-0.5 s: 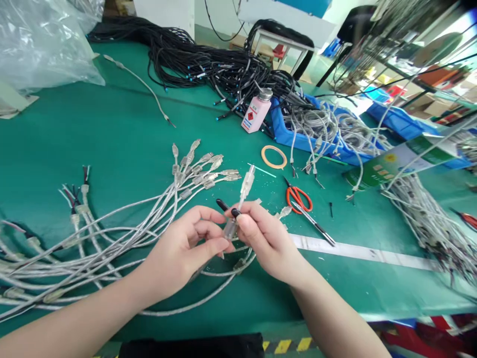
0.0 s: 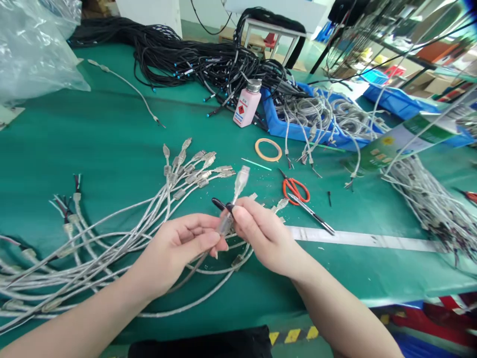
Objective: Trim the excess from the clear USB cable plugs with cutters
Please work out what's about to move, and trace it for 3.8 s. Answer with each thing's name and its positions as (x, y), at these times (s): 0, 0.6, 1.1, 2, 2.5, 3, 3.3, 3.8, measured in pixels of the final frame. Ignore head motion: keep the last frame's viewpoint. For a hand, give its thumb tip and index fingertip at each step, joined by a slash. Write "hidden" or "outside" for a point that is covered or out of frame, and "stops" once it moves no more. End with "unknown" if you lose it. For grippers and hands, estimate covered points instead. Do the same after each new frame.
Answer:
black-handled cutters: (227, 208) (250, 207) (228, 207) (236, 202) (251, 204) (251, 205) (222, 224) (226, 231)
left hand: (221, 232)/(225, 227) (225, 231)/(233, 235) (224, 234)/(221, 225) (221, 233)/(227, 234) (223, 247)/(231, 224) (229, 247)/(233, 235) (224, 239)/(218, 238) (221, 236)/(222, 248)
right hand: (233, 215)/(227, 223) (236, 202)/(228, 212) (232, 210)/(216, 213) (234, 206)/(224, 211) (239, 199)/(236, 210) (235, 202)/(237, 214) (228, 229)/(214, 208) (225, 237)/(215, 217)

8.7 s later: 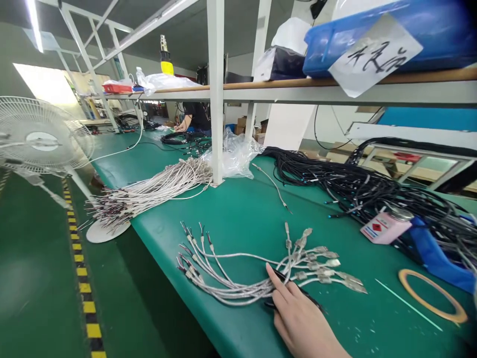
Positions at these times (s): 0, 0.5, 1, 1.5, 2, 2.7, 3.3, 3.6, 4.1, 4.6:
black-handled cutters: (287, 284) (288, 287) (289, 289) (322, 307) (321, 335) outside (390, 347) (383, 345) (379, 343) (384, 340)
bunch of silver USB cables: hidden (176, 153) (186, 178) hidden hidden hidden hidden hidden hidden hidden
silver USB cable with clear plug: hidden hidden hidden hidden hidden (399, 338) (386, 347) (383, 343) (385, 346) (385, 349)

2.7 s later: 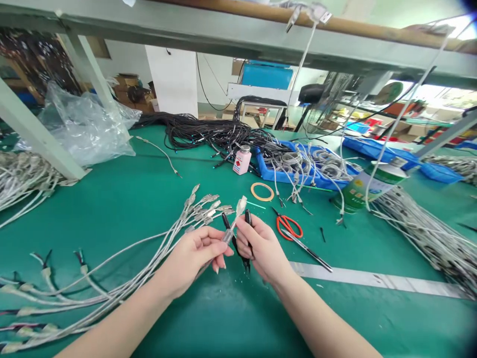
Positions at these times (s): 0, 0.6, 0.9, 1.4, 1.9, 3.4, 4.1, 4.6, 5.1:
black-handled cutters: (243, 242) (227, 245) (226, 246) (224, 246) (226, 242) (224, 247) (245, 239) (245, 239) (227, 240)
silver USB cable with clear plug: (228, 237) (227, 242) (227, 240) (226, 242) (225, 244) (225, 242) (232, 245) (232, 247) (224, 242)
left hand: (231, 245)/(227, 240) (226, 254)/(227, 257) (227, 254)/(225, 257) (226, 252)/(224, 255) (226, 250)/(225, 256) (226, 251)/(222, 256) (228, 263)/(238, 256) (228, 263)/(239, 257) (223, 251)/(222, 255)
right hand: (237, 218)/(240, 228) (229, 248)/(221, 246) (228, 248)/(222, 237) (226, 249)/(223, 246) (230, 243)/(228, 250) (227, 249)/(218, 236) (236, 232)/(234, 239) (236, 232)/(239, 242) (232, 242)/(220, 239)

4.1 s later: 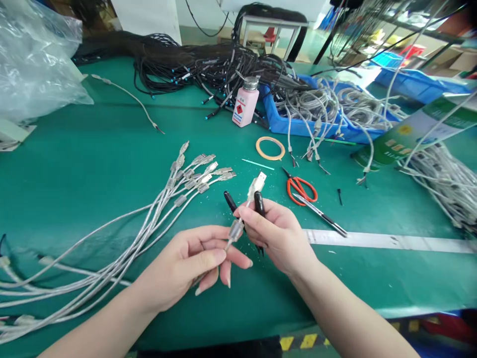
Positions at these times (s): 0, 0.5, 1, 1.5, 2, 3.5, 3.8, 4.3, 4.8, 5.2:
black-handled cutters: (253, 215) (255, 216) (229, 217) (271, 183) (262, 183) (262, 215) (259, 214) (262, 208) (256, 218) (255, 220)
silver USB cable with clear plug: (236, 231) (237, 233) (225, 224) (236, 235) (248, 256) stops
left hand: (231, 247)/(243, 237) (231, 248)/(245, 237) (224, 232)/(222, 235) (233, 244)/(235, 241) (214, 211)/(214, 211) (231, 241)/(227, 235) (223, 241)/(224, 233) (223, 236)/(219, 234) stops
right hand: (241, 207)/(238, 215) (242, 208)/(244, 218) (235, 221)/(218, 214) (272, 189)/(259, 193) (262, 189)/(251, 192) (268, 182)/(262, 195) (264, 183)/(254, 189) (268, 186)/(267, 199) (233, 230)/(240, 221) (232, 230)/(240, 231)

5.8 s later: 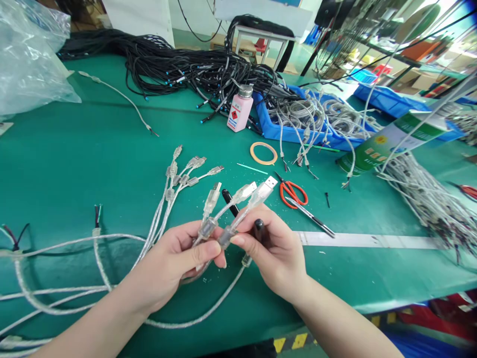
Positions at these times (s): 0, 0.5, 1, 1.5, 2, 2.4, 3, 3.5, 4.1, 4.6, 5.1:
black-handled cutters: (255, 227) (257, 223) (246, 211) (232, 221) (233, 221) (236, 220) (252, 219) (239, 217) (242, 212) (251, 218) (258, 220)
bunch of three silver USB cables: (213, 233) (211, 230) (206, 226) (212, 230) (212, 227) (215, 228) (216, 232) (211, 229) (217, 228) (218, 232) (221, 239)
left hand: (226, 239)/(220, 245) (225, 240)/(219, 238) (222, 239)/(217, 230) (227, 240)/(224, 238) (224, 234)/(220, 246) (225, 236)/(219, 249) (231, 247)/(224, 241) (228, 242)/(224, 234) (228, 250)/(228, 234) (230, 257)/(229, 240) (231, 259)/(233, 261)
right hand: (234, 236)/(240, 235) (233, 233)/(244, 229) (253, 212)/(238, 209) (239, 226)/(229, 233) (240, 223)/(228, 226) (242, 219)/(234, 236) (239, 214)/(244, 225) (240, 219)/(222, 223) (245, 212)/(229, 216) (242, 214)/(236, 223) (241, 215)/(246, 229)

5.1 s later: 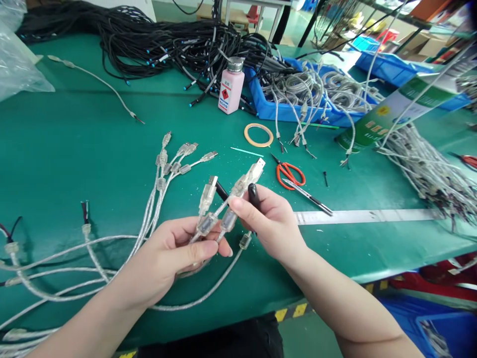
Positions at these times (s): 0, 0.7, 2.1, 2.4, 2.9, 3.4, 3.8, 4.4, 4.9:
black-handled cutters: (250, 201) (262, 188) stops
bunch of three silver USB cables: (214, 223) (189, 205) (196, 220) (197, 224) (196, 223) (200, 229) (199, 227) (212, 230) (184, 203)
slim metal craft knife: (309, 197) hidden (230, 210) (231, 216) (228, 213) (235, 222) (235, 221) (252, 214) (224, 211)
left hand: (225, 242)/(227, 244) (204, 210)/(202, 222) (197, 214)/(216, 240) (200, 217)/(219, 242) (198, 218)/(217, 244) (201, 224)/(218, 249) (202, 222)/(217, 248) (228, 244)/(224, 242) (198, 211)/(203, 209)
right hand: (233, 197)/(240, 211) (280, 172)/(274, 177) (220, 213)/(212, 221) (212, 221)/(215, 233) (222, 214)/(215, 222) (215, 231)/(222, 236) (215, 232)/(219, 228) (233, 196)/(234, 214) (225, 218)/(207, 197)

